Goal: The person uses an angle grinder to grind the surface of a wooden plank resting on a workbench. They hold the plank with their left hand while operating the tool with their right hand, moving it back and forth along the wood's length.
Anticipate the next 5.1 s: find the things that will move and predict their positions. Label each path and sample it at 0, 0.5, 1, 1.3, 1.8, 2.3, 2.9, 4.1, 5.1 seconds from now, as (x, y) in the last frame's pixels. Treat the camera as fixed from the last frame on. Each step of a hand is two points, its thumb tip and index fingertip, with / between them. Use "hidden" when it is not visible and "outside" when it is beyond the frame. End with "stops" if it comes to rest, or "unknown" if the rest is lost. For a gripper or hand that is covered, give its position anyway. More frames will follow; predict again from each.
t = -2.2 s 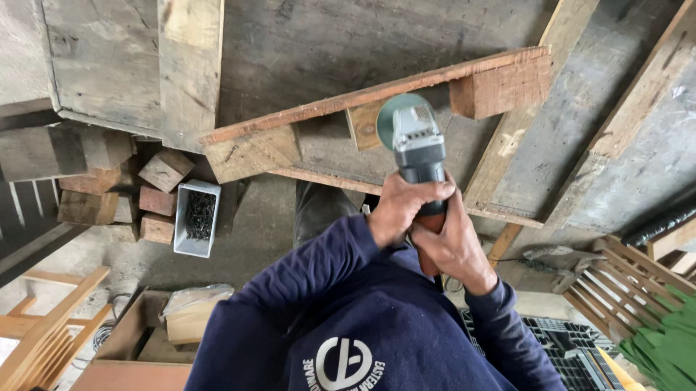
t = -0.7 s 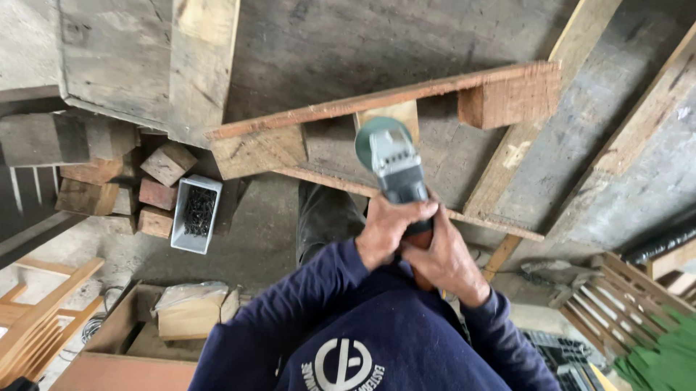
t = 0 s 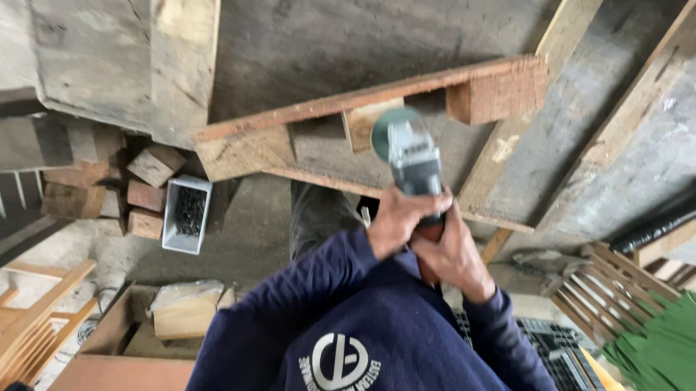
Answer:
angle grinder with green disc: (415, 174) (420, 177) (407, 186) (399, 189) (396, 185) (384, 181) (402, 172) (419, 187) (418, 188)
left hand: (445, 202)/(443, 194) (450, 207)/(444, 197) (437, 214)/(436, 207) (428, 215)/(425, 205) (426, 212)/(423, 204) (413, 210)/(412, 199) (428, 205)/(422, 191) (444, 220)/(442, 211) (442, 222)/(439, 207)
right hand: (414, 238)/(443, 185) (414, 241)/(441, 186) (409, 246)/(434, 187) (399, 249)/(423, 189) (396, 247)/(427, 188) (385, 247)/(419, 183) (390, 239)/(432, 180) (411, 254)/(443, 199) (407, 250)/(447, 192)

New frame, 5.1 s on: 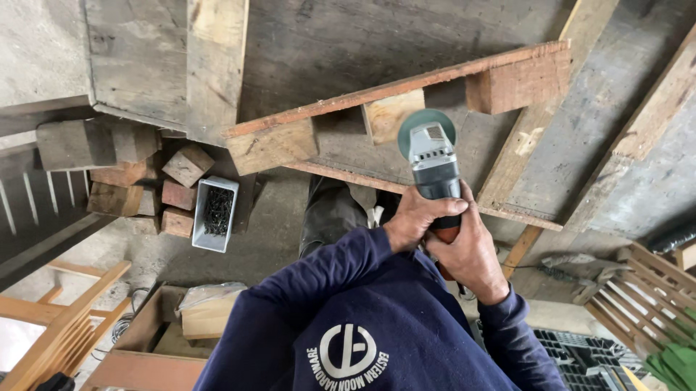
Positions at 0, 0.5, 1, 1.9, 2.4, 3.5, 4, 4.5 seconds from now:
angle grinder with green disc: (436, 174) (416, 141) (412, 138) (480, 124) (506, 162) (425, 192) (425, 188) (429, 187)
left hand: (461, 205)/(457, 192) (445, 169)/(444, 158) (445, 163)/(442, 152) (505, 157)/(500, 155) (528, 200)/(522, 179) (451, 220)/(445, 203) (449, 222)/(447, 205) (394, 222)/(386, 201)
right hand: (427, 233)/(465, 177) (425, 207)/(454, 147) (418, 207)/(448, 138) (479, 193)/(514, 134) (477, 207)/(507, 169) (415, 239)/(433, 200) (417, 234)/(433, 201) (416, 232)/(444, 189)

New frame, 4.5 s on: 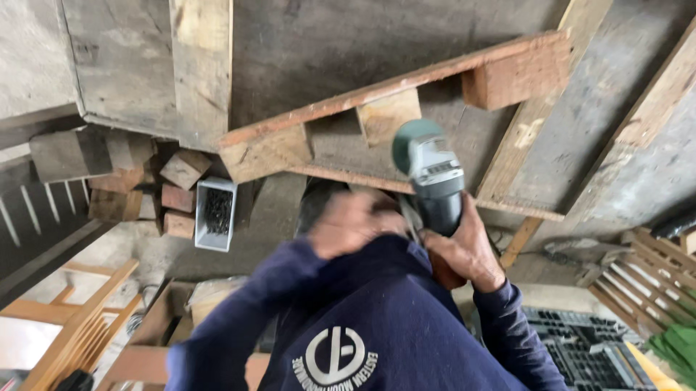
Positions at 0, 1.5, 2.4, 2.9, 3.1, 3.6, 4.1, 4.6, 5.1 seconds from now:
angle grinder with green disc: (437, 187) (527, 134) (534, 104) (449, 123) (462, 117) (536, 80) (525, 100) (539, 107) (526, 114)
wooden plank with three blocks: (387, 91) (404, 75) (390, 94) (389, 98) (391, 100) (389, 102) (402, 88) (408, 86) (413, 78)
left hand: (401, 224)/(393, 202) (428, 107)/(415, 58) (394, 147)/(357, 96) (387, 156)/(343, 110) (386, 157)/(345, 111) (386, 159)/(347, 113) (438, 105)/(420, 67) (424, 103)/(427, 63) (425, 93)/(429, 62)
right hand: (425, 235)/(454, 189) (522, 176)/(556, 132) (527, 150)/(559, 111) (461, 163)/(478, 110) (470, 159)/(490, 112) (531, 132)/(565, 84) (531, 145)/(559, 95) (537, 150)/(566, 107) (527, 157)/(552, 113)

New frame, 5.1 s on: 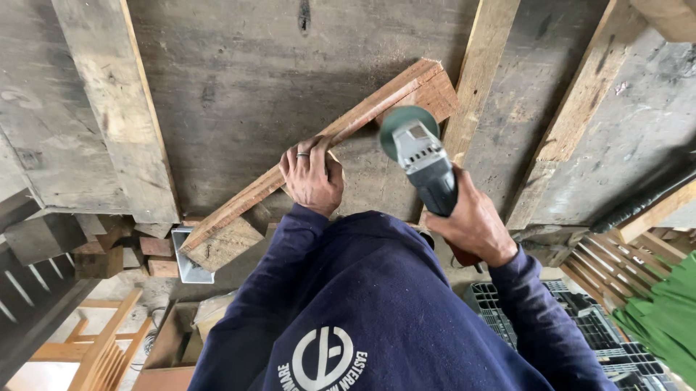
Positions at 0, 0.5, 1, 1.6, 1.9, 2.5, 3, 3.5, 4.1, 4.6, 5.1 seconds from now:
angle grinder with green disc: (427, 171) (420, 154) (427, 152) (453, 135) (452, 142) (458, 149) (461, 123) (466, 145) (471, 140) (479, 165) (475, 197)
wooden plank with three blocks: (311, 154) (313, 153) (312, 152) (314, 149) (314, 146) (315, 144) (316, 140) (315, 146) (319, 144) (316, 152) (313, 155)
left hand: (330, 160)/(326, 134) (322, 160)/(318, 143) (342, 152)/(334, 128) (346, 149)/(334, 124) (346, 144)/(332, 120) (346, 144)/(333, 119) (348, 150)/(336, 122) (351, 151)/(338, 123) (351, 152)/(339, 123) (340, 161)/(344, 127) (336, 162)/(348, 130)
right hand: (429, 215)/(453, 166) (422, 199)/(449, 145) (427, 197)/(454, 145) (444, 189)/(464, 142) (450, 193)/(468, 145) (449, 197)/(472, 147) (456, 179)/(475, 133) (460, 195)/(482, 135) (465, 192)/(485, 145) (470, 214)/(488, 171) (463, 243)/(488, 200)

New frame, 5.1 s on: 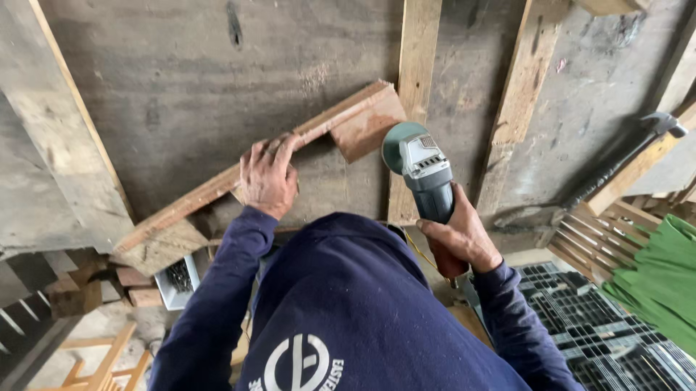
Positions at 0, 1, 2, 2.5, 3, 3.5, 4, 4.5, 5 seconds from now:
angle grinder with green disc: (426, 178) (405, 166) (396, 177) (393, 181) (385, 165) (379, 154) (442, 161) (403, 176) (431, 164)
right hand: (420, 224)/(441, 180) (412, 210)/(432, 162) (400, 219)/(424, 174) (394, 221)/(417, 175) (391, 207)/(414, 159) (386, 201)/(409, 150) (431, 203)/(463, 160) (401, 218)/(427, 172) (426, 203)/(453, 167)

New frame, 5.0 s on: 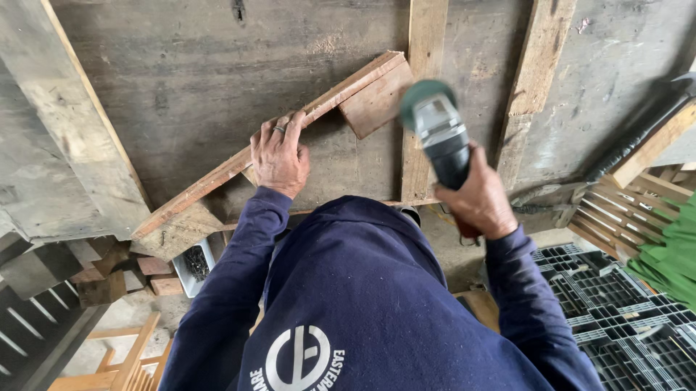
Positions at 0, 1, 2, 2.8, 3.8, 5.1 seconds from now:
angle grinder with green disc: (444, 144) (438, 146) (412, 133) (408, 169) (426, 154) (201, 234)
wooden plank with three blocks: (273, 141) (274, 145) (271, 143) (274, 141) (248, 172) (234, 164)
left hand: (299, 145)/(299, 109) (303, 147)/(300, 110) (302, 148)/(298, 110) (299, 143)/(300, 108) (191, 186)/(185, 178) (124, 241)/(117, 222)
right hand: (439, 186)/(467, 147) (436, 193)/(462, 142) (415, 183)/(432, 137) (408, 215)/(431, 171) (421, 203)/(444, 162) (228, 270)/(221, 219)

